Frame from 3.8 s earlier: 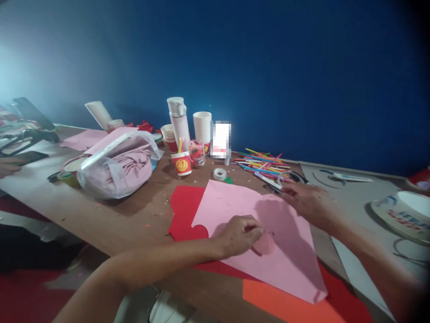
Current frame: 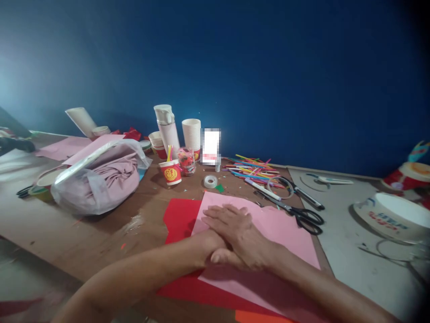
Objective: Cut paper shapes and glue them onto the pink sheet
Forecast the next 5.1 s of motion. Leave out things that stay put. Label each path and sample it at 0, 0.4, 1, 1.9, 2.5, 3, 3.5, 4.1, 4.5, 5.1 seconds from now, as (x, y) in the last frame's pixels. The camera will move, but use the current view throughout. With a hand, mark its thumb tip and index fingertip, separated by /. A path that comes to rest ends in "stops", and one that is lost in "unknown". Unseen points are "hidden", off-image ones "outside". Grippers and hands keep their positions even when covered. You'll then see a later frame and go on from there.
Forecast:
red paper cup with yellow straws: (171, 172) (171, 172) (171, 172) (171, 172) (171, 173) (169, 179) (188, 189) (193, 189) stops
small pink paper circle: hidden hidden hidden (238, 208) (236, 208) (231, 210) (232, 206) (233, 207) (227, 219) (231, 225)
left hand: (237, 228)/(242, 210) (232, 202)/(234, 190) (269, 266)/(261, 230) (205, 205)/(208, 205) (170, 171)/(151, 160) (177, 182)/(155, 162) (192, 194)/(181, 175) (218, 215)/(222, 206) (224, 212)/(222, 217) (220, 213)/(221, 218)
right hand: (213, 253)/(206, 214) outside/(188, 266) (211, 308)/(196, 235) (249, 192)/(245, 193) (238, 212)/(238, 206) (240, 209)/(240, 215) (237, 204)/(241, 212) (235, 206)/(241, 213) (231, 217)/(237, 223) (237, 222)/(246, 229)

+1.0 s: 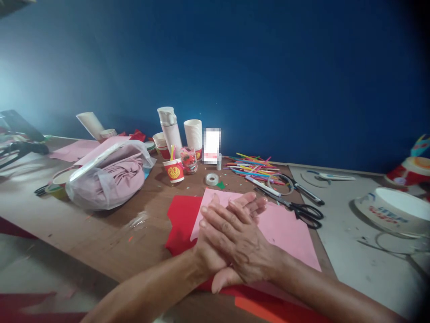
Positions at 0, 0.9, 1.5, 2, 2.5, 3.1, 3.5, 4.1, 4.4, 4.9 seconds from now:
red paper cup with yellow straws: (174, 170) (174, 170) (174, 171) (173, 175) (191, 185) (195, 184) stops
small pink paper circle: hidden (238, 203) (237, 202) (232, 204) (233, 200) (232, 200) (227, 212) (231, 217) stops
left hand: (265, 251)/(260, 221) (206, 198)/(210, 199) (174, 168)/(156, 159) (181, 179)/(159, 160) (195, 190)/(184, 172) (219, 207)/(222, 200) (225, 206)/(223, 210) (221, 207)/(222, 212) (220, 208)/(224, 206) (216, 210)/(223, 208)
right hand: (211, 287)/(198, 223) (249, 187)/(245, 189) (239, 206)/(239, 201) (241, 203)/(241, 209) (238, 198)/(241, 206) (235, 200)/(242, 206) (231, 210)/(237, 216) (237, 215)/(246, 222) (237, 213)/(243, 218) (258, 181)/(255, 186)

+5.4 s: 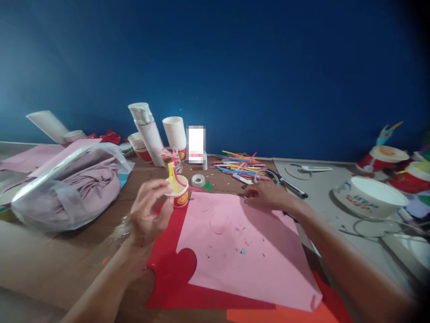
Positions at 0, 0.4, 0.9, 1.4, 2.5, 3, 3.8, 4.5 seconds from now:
red paper cup with yellow straws: (179, 192) (176, 191) (157, 182) hidden (156, 179) stops
smaller pink sheet with cut edges: hidden hidden hidden hidden (246, 174) (226, 200) (224, 204) (209, 194)
left hand: (172, 200)/(173, 194) (183, 197)/(166, 170) (165, 186)/(145, 166) unknown
right hand: (249, 200)/(248, 200) (251, 199)/(250, 203) (249, 203)/(249, 205) (255, 206)/(252, 205) (270, 158)/(268, 162) (244, 180)/(247, 184) (245, 181)/(242, 180) (222, 196)/(220, 213)

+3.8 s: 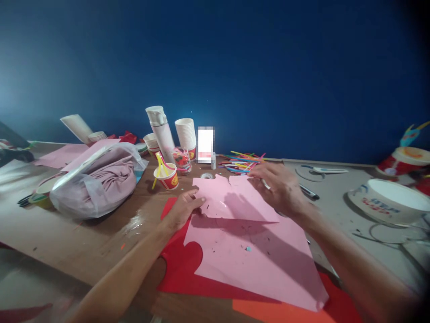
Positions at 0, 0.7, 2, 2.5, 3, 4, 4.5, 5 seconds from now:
small pink paper circle: (227, 221) (227, 221) (227, 221) (224, 214) (254, 174) (259, 171) (256, 181) hidden
large pink paper sheet: (250, 251) (250, 251) (250, 251) (250, 251) (250, 251) (270, 275) hidden hidden
smaller pink sheet with cut edges: (232, 199) (217, 190) hidden hidden hidden (221, 258) hidden hidden
right hand: (253, 178)/(249, 178) (230, 192)/(228, 209) (252, 205)/(255, 201) (227, 221)/(226, 218) (259, 177)/(259, 181) (258, 174)/(256, 177) (257, 187)/(253, 189) (256, 205)/(272, 210)

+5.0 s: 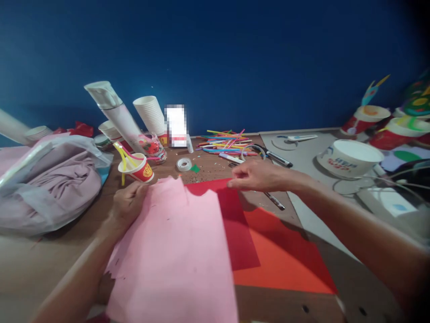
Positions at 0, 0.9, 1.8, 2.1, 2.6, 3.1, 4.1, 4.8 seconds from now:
small pink paper circle: hidden hidden (346, 142) (305, 160) (258, 182) (210, 204) stops
large pink paper sheet: hidden (198, 239) (209, 226) stops
orange paper sheet: (282, 254) (283, 266) (310, 195) (248, 204) (194, 197) (158, 200) (194, 148) (191, 155)
right hand: (231, 185)/(247, 186) (270, 216)/(273, 216) (318, 145)/(313, 138) (256, 141)/(254, 138) (215, 161)/(216, 158) (210, 180)/(213, 183) (215, 160)/(219, 166) (212, 164)/(215, 170)

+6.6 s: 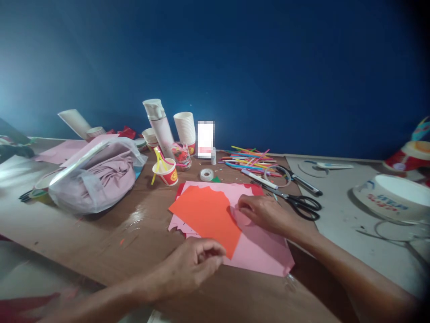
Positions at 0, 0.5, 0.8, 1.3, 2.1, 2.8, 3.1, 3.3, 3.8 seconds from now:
white glue stick: (214, 156) (214, 156) (214, 156) (223, 162) (223, 235) (228, 242) stops
left hand: (221, 259)/(227, 261) (224, 232)/(229, 230) (212, 157)/(207, 148) (224, 162)/(222, 160) (227, 242)/(230, 233) (233, 248)/(234, 240) (234, 250)/(236, 243) stops
right hand: (245, 207)/(244, 212) (241, 215)/(243, 219) (238, 216)/(239, 219) (238, 215)/(238, 215) (237, 212)/(234, 210) (238, 213)/(235, 210) (238, 213)/(235, 209) (238, 213)/(235, 210) (272, 175)/(266, 175)

